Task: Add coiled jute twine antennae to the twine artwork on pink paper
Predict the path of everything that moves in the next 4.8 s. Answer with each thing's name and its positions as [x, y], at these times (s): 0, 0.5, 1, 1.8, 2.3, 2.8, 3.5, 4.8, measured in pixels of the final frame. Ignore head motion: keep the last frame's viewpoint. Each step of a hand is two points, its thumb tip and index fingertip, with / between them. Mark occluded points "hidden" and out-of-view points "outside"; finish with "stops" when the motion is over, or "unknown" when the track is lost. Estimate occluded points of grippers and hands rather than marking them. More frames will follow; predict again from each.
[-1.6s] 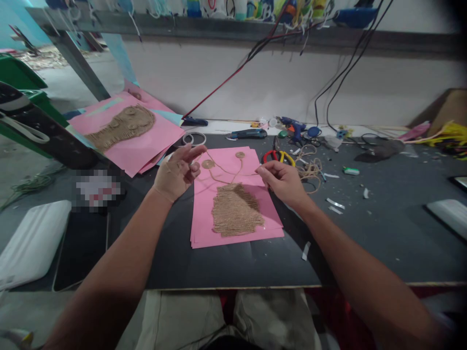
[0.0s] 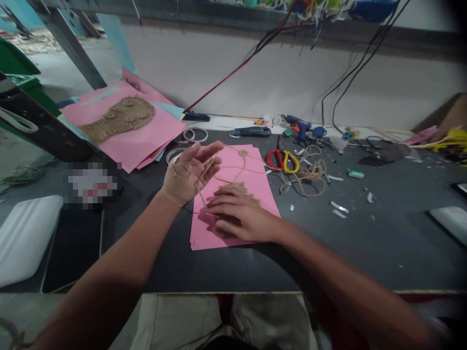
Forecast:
long strand of jute twine: [203, 175] [213, 181] [213, 172] [208, 185] [210, 179] [209, 178] stops
left hand: [200, 142]/[217, 144] [220, 167]/[218, 159] [205, 171]/[203, 164] [218, 182]/[217, 177] [207, 217]/[212, 212] [205, 218]/[210, 215] [206, 218]/[210, 215] [209, 214]/[210, 213]
right hand: [215, 226]/[203, 217] [218, 233]/[209, 233] [217, 234]/[210, 231] [220, 252]/[207, 230] [220, 251]/[206, 237] [220, 243]/[213, 235] [220, 236]/[208, 240] [219, 240]/[215, 234]

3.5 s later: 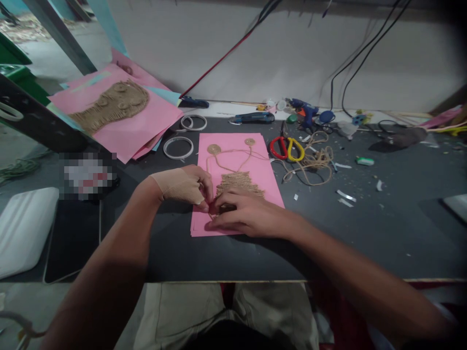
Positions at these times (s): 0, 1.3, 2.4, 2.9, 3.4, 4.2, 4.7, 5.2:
right hand: [220, 226]/[208, 230] [219, 231]/[215, 224] [219, 228]/[212, 224] [219, 229]/[214, 225] [219, 229]/[217, 224] [218, 229]/[214, 225] [226, 231]/[213, 228] [224, 234]/[214, 232]

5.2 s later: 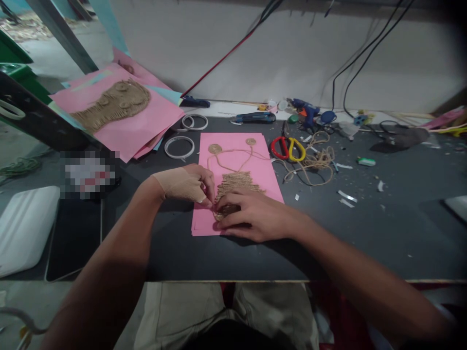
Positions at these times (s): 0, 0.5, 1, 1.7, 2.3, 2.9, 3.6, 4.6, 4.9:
long strand of jute twine: [209, 163] [210, 161] [217, 157] [223, 153] [226, 151] [228, 151] [230, 151] [233, 154] [233, 154]
left hand: [208, 206]/[213, 205] [211, 200]/[211, 200] [214, 192]/[214, 192] [217, 183]/[215, 179] [218, 175]/[218, 171] [224, 175]/[222, 172] [223, 172]/[225, 170] [228, 175]/[232, 173] [231, 177]/[233, 176]

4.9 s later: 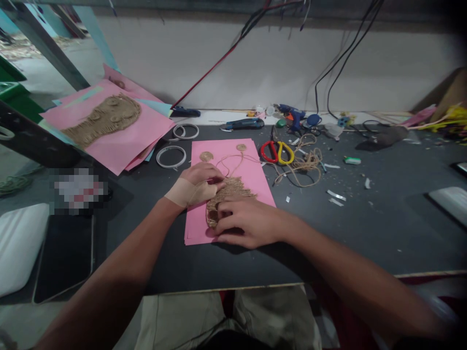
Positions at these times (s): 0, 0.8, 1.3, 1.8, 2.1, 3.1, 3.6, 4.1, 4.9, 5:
long strand of jute twine: [223, 161] [223, 161] [223, 161] [222, 162] [222, 161] [223, 161] [222, 162] [227, 159] [239, 168] [241, 168]
left hand: [222, 183]/[224, 182] [226, 185]/[226, 182] [227, 184]/[228, 181] [230, 190]/[229, 181] [229, 191]/[231, 182] [222, 190]/[231, 180] [222, 188]/[232, 181] [232, 196]/[232, 180] stops
right hand: [218, 241]/[212, 239] [218, 241]/[211, 238] [218, 242]/[211, 239] [218, 242]/[212, 239] [218, 242]/[212, 238] [218, 242]/[211, 238] [221, 240]/[215, 234] [250, 175]/[234, 172] [248, 172]/[247, 174] [248, 173]/[248, 177]

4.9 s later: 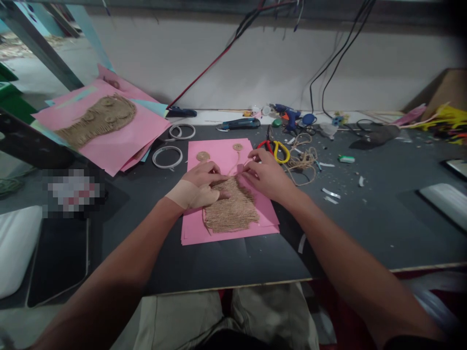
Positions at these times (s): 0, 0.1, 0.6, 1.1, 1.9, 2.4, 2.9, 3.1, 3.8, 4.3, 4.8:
long strand of jute twine: [236, 167] [237, 167] [238, 177] [238, 180] [237, 180] [237, 179] [237, 179] [238, 178] [238, 180] [240, 179] [243, 182]
left hand: [228, 196]/[229, 180] [228, 196]/[229, 181] [227, 196]/[228, 181] [227, 195]/[228, 181] [231, 190]/[229, 183] [232, 190]/[229, 179] [231, 192]/[226, 181] [231, 191]/[228, 178] [229, 190]/[225, 180] [235, 197]/[236, 182] [237, 200]/[241, 184]
right hand: [244, 172]/[243, 174] [245, 173]/[245, 176] [248, 179]/[247, 180] [246, 183]/[243, 184] [248, 185]/[242, 186] [248, 184]/[242, 186] [248, 184]/[244, 186] stops

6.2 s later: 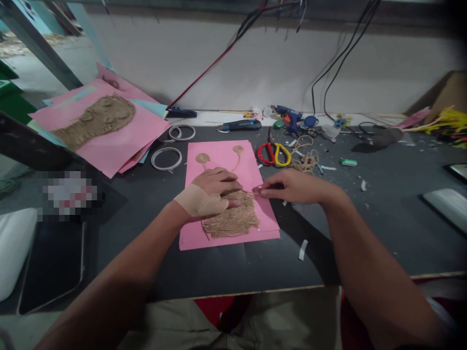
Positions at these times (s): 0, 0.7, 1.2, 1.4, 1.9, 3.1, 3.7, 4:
long strand of jute twine: [250, 193] [258, 201] [262, 204] [258, 200] [259, 193] [267, 194] [274, 202] [273, 204]
right hand: [259, 194]/[265, 200] [273, 210]/[281, 219] [285, 212]/[287, 205] [268, 212]/[263, 205] [266, 208]/[260, 202] [285, 199]/[278, 197] [315, 220]/[304, 224] [299, 222]/[296, 221]

